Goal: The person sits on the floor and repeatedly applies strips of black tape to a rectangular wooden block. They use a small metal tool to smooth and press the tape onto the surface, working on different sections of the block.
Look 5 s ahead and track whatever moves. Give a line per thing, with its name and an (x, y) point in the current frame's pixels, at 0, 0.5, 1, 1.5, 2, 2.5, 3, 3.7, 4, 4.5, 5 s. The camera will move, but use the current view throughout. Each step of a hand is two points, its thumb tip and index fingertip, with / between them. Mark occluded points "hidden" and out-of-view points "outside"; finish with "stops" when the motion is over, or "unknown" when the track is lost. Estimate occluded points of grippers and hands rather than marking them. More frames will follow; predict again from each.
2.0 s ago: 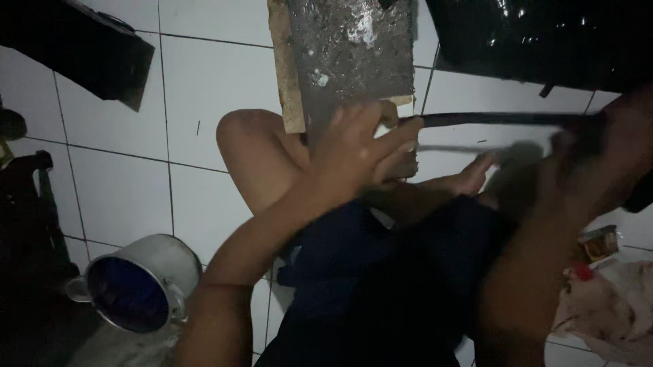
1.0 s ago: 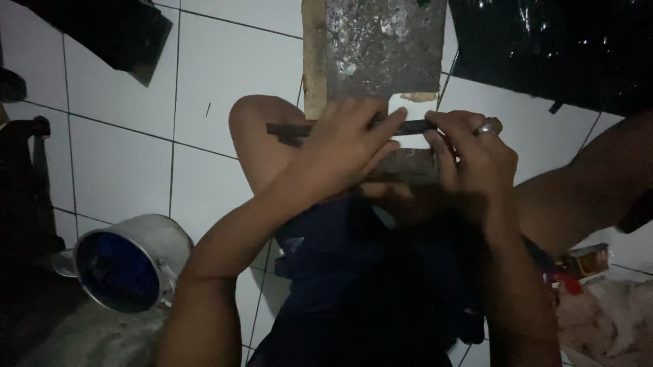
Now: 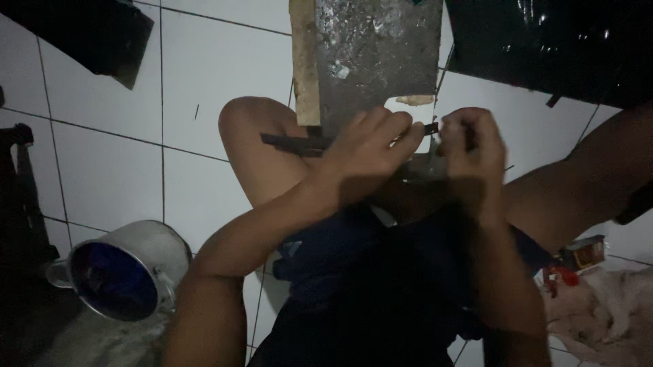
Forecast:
black tape strip: (347, 137) (352, 138) (356, 144) (372, 146) (401, 140) (427, 138) (434, 138) (514, 105) hidden hidden hidden
left hand: (401, 153)/(418, 126) (400, 156)/(419, 129) (403, 168)/(415, 133) (401, 156)/(415, 136) (404, 153)/(421, 135) (403, 162)/(419, 133) (403, 156)/(422, 133) (402, 153)/(425, 133) (400, 151)/(422, 133) (413, 114)/(420, 98) outside
right hand: (450, 119)/(448, 119) (471, 115)/(453, 122) (451, 133)/(444, 142) (462, 111)/(449, 125) (468, 93)/(459, 108) (475, 84)/(468, 98) (478, 79)/(473, 91) (549, 139)/(549, 138) (652, 113)/outside (605, 40)/(626, 21) (581, 97)/(589, 94)

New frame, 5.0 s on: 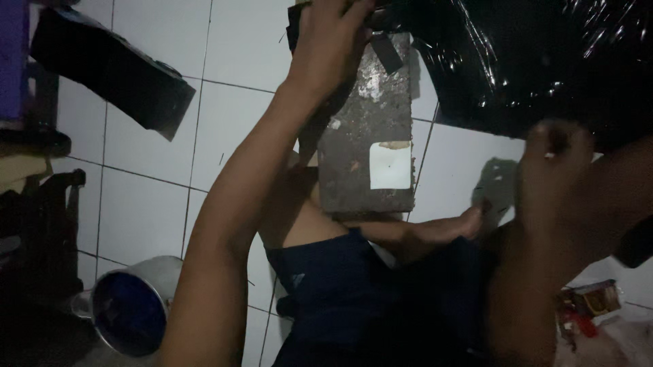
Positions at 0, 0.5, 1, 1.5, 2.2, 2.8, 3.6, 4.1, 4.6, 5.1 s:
black tape strip: hidden hidden hidden (347, 166) (336, 174) (349, 179) (398, 177) (411, 178) (417, 171) (477, 164)
small metal tool: hidden (490, 179) (474, 190) (429, 183) (424, 186) hidden hidden hidden hidden hidden
left hand: (366, 30)/(371, 4) (356, 19)/outside (357, 53)/(363, 38) (332, 189)/(342, 165) (379, 182)/(384, 166) (379, 181)/(391, 171) (378, 184)/(389, 176) (380, 183)/(396, 178) (386, 188)/(405, 174) (410, 194)/(419, 176)
right hand: (542, 144)/(551, 142) (474, 165)/(476, 163) (460, 178)/(463, 174) (410, 171)/(413, 151) (401, 176)/(398, 166) (428, 169)/(422, 160) (440, 145)/(437, 158) (457, 144)/(453, 155) (458, 144)/(450, 152) (508, 202)/(511, 198)

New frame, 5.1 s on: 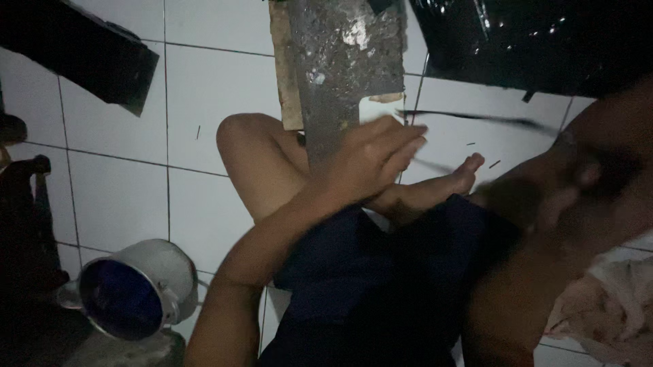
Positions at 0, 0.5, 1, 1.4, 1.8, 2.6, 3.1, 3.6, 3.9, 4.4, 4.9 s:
black tape strip: (485, 116) (336, 132) (333, 133) (329, 135) (337, 139) (355, 151) (400, 143) (412, 142) (415, 143) (426, 129) (476, 108)
left hand: (419, 149)/(427, 129) (364, 145)/(375, 108) (381, 148)/(390, 122) (374, 147)/(390, 132) (378, 151)/(394, 131) (373, 149)/(386, 140) (377, 154)/(392, 141) (380, 156)/(394, 143) (382, 153)/(397, 142) (397, 154)/(414, 137) (392, 150)/(411, 129)
right hand: (518, 153)/(519, 150) (417, 165)/(419, 155) (408, 140)/(407, 122) (418, 142)/(405, 130) (431, 130)/(425, 121) (430, 113)/(427, 128) (443, 101)/(438, 115) (451, 93)/(447, 107) (449, 90)/(445, 103) (447, 89)/(443, 103) (588, 94)/(577, 95)

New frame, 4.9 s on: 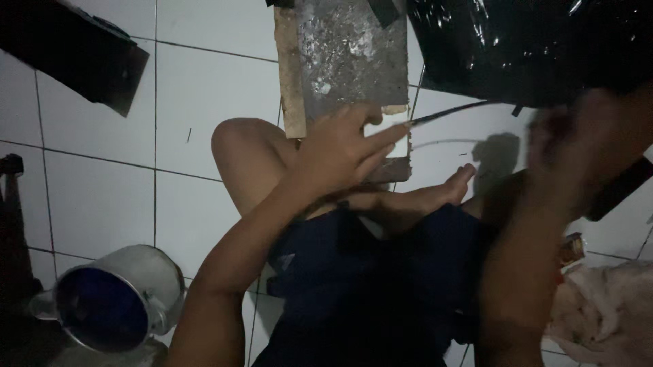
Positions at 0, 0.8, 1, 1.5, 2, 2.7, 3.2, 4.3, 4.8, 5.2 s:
black tape strip: hidden hidden hidden (354, 142) (342, 148) (343, 155) (365, 151) (415, 143) (471, 110) (445, 131)
small metal tool: hidden (558, 82) (521, 103) hidden hidden hidden hidden hidden hidden hidden
left hand: (389, 147)/(408, 126) outside (361, 46)/(377, 29) (368, 162)/(373, 137) (384, 154)/(392, 140) (391, 148)/(407, 132) (380, 153)/(402, 139) (397, 157)/(411, 138) (405, 161)/(423, 142) (468, 124)/(474, 110)
right hand: (573, 94)/(563, 95) (542, 73)/(553, 63) (508, 89)/(509, 83) (414, 143)/(413, 126) (418, 151)/(407, 135) (418, 125)/(414, 132) (435, 115)/(433, 128) (442, 99)/(439, 111) (525, 116)/(509, 122) (504, 187)/(499, 181)

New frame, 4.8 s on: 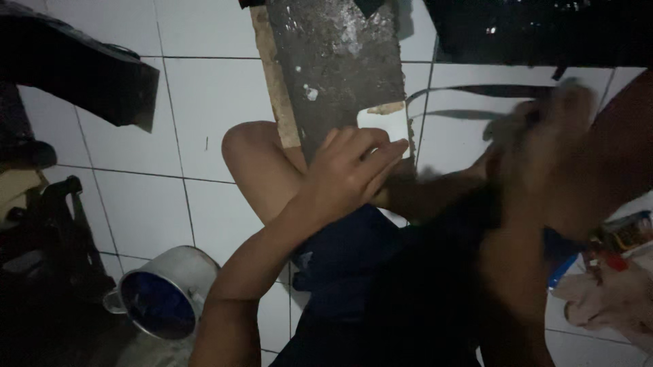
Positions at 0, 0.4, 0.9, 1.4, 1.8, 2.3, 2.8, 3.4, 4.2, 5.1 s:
black tape strip: (480, 90) (435, 124) (320, 140) (313, 141) (314, 143) (326, 143) (338, 151) (395, 138) (410, 135) (470, 95)
left hand: (393, 161)/(407, 141) (452, 119)/(467, 98) (335, 166)/(360, 129) (376, 148)/(383, 127) (370, 149)/(377, 142) (381, 149)/(395, 134) (367, 158)/(379, 147) (368, 154)/(383, 142) (373, 153)/(387, 140) (391, 153)/(407, 122)
right hand: (544, 91)/(526, 98) (510, 180)/(507, 172) (411, 143)/(410, 120) (398, 143)/(392, 125) (409, 156)/(392, 132) (420, 117)/(419, 117) (423, 109)/(422, 123) (436, 91)/(436, 108) (446, 76)/(446, 89) (590, 56)/(567, 63)

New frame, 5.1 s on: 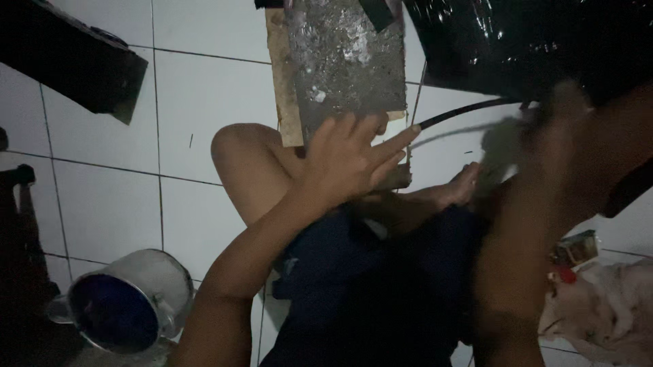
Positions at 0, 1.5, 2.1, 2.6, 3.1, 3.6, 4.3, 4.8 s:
black tape strip: hidden (360, 133) (345, 151) (347, 151) (348, 159) (371, 159) (409, 151) (419, 138)
left hand: (397, 153)/(419, 124) (342, 166)/(361, 132) (380, 155)/(386, 137) (374, 165)/(389, 148) (386, 159)/(400, 141) (377, 163)/(398, 148) (388, 162)/(402, 147) (397, 167)/(418, 141)
right hand: (558, 87)/(539, 91) (438, 135)/(437, 116) (404, 147)/(404, 136) (425, 161)/(408, 145) (420, 127)/(415, 135) (438, 114)/(433, 130) (447, 109)/(443, 120) (453, 109)/(447, 118)

